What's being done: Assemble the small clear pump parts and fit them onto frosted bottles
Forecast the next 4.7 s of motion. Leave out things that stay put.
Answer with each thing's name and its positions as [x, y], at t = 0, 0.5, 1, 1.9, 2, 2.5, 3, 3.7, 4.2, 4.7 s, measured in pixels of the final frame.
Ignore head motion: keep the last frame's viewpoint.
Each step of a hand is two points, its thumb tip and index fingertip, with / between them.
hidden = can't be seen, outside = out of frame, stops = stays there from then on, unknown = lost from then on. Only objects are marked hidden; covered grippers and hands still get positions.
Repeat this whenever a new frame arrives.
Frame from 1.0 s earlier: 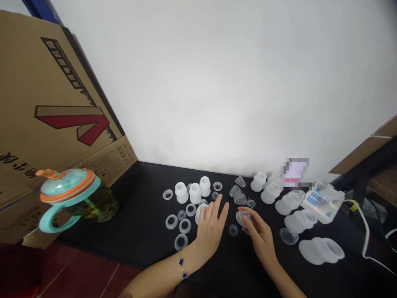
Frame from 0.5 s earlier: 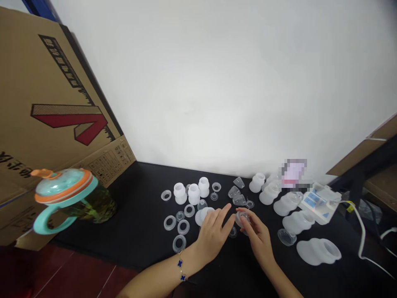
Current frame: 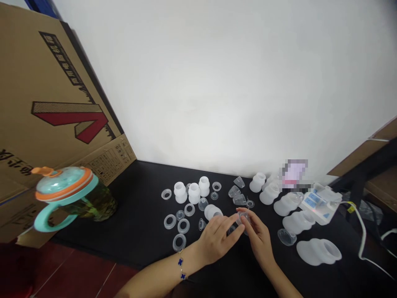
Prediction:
frosted plastic bottle: [212, 214] [222, 223] [217, 214] [220, 210] [221, 210] [223, 209] [225, 211] [227, 210] stops
left hand: [232, 229]/[244, 225] [240, 246]/[246, 247] [221, 221]/[235, 224] [218, 213]/[231, 214] [220, 214]/[232, 213] [221, 218]/[236, 216] [221, 220]/[237, 216] [227, 217]/[226, 197] [227, 218]/[227, 204] [231, 215]/[228, 203]

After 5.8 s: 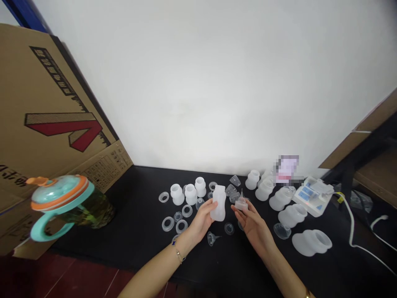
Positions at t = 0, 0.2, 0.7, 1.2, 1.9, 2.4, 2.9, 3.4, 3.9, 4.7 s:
frosted plastic bottle: [218, 204] [220, 206] [222, 207] [220, 207] [222, 210] [222, 209] [223, 213] [227, 217] stops
left hand: [218, 202]/[222, 200] [223, 209]/[225, 200] [224, 209]/[225, 199] [219, 202]/[225, 202] [222, 207]/[228, 204] [222, 205]/[227, 204] [223, 209]/[228, 206] [229, 216]/[232, 213] [230, 217]/[232, 213] [231, 219]/[232, 213]
right hand: [244, 206]/[242, 199] [239, 212]/[241, 200] [243, 208]/[240, 197] [251, 200]/[238, 200] [251, 200]/[242, 202] [251, 201]/[241, 203] [252, 201]/[243, 200] [245, 204]/[243, 197] [240, 208]/[237, 197] [240, 208]/[236, 199]

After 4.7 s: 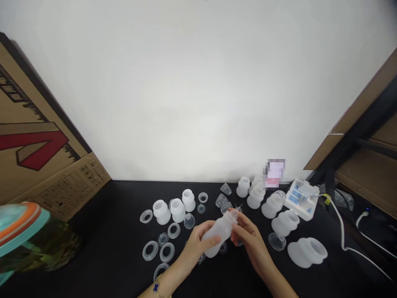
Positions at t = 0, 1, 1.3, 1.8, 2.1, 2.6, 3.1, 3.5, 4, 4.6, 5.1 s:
right hand: [232, 222]/[227, 211] [232, 224]/[227, 211] [231, 223]/[228, 211] [230, 224]/[228, 212] [230, 224]/[228, 213] [235, 220]/[228, 212] [234, 220]/[230, 214] [233, 220]/[231, 216] [233, 220]/[233, 219] [237, 217]/[232, 213] [238, 218]/[233, 212]

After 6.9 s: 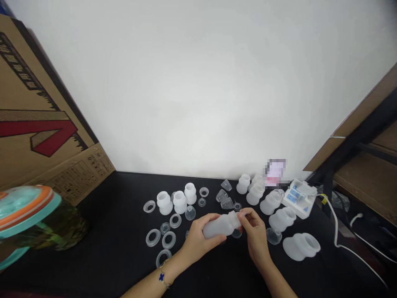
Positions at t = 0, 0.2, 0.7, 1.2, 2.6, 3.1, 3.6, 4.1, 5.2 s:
right hand: [238, 212]/[240, 216] [239, 211]/[239, 213] [237, 213]/[230, 207] [237, 213]/[231, 208] [237, 212]/[232, 210] [237, 212]/[233, 211] [236, 212]/[233, 211] [236, 212]/[234, 212] [235, 216]/[230, 206]

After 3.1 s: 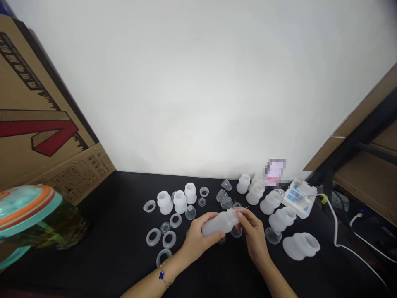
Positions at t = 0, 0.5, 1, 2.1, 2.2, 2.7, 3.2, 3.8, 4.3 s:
right hand: [237, 212]/[233, 211] [236, 212]/[233, 211] [236, 211]/[234, 212] [236, 216]/[230, 206] stops

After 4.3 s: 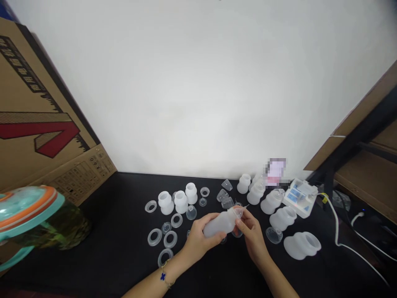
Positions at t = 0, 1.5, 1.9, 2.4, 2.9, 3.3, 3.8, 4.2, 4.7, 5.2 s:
frosted plastic bottle: [220, 224] [220, 224] [220, 225] [220, 230] [221, 233] [221, 233] [222, 231] stops
clear collar with pointed nozzle: [236, 214] [236, 214] [236, 215] [239, 220] stops
left hand: [226, 233]/[223, 217] [225, 235]/[222, 216] [224, 235]/[222, 215] [225, 233]/[226, 226] [226, 237]/[227, 230] [228, 242]/[229, 229] [230, 242]/[228, 226] [229, 242]/[226, 225] [227, 242]/[227, 223] [227, 243]/[226, 221]
right hand: [235, 217]/[231, 209] [234, 218]/[232, 209] [234, 218]/[232, 209] [232, 220]/[229, 216] stops

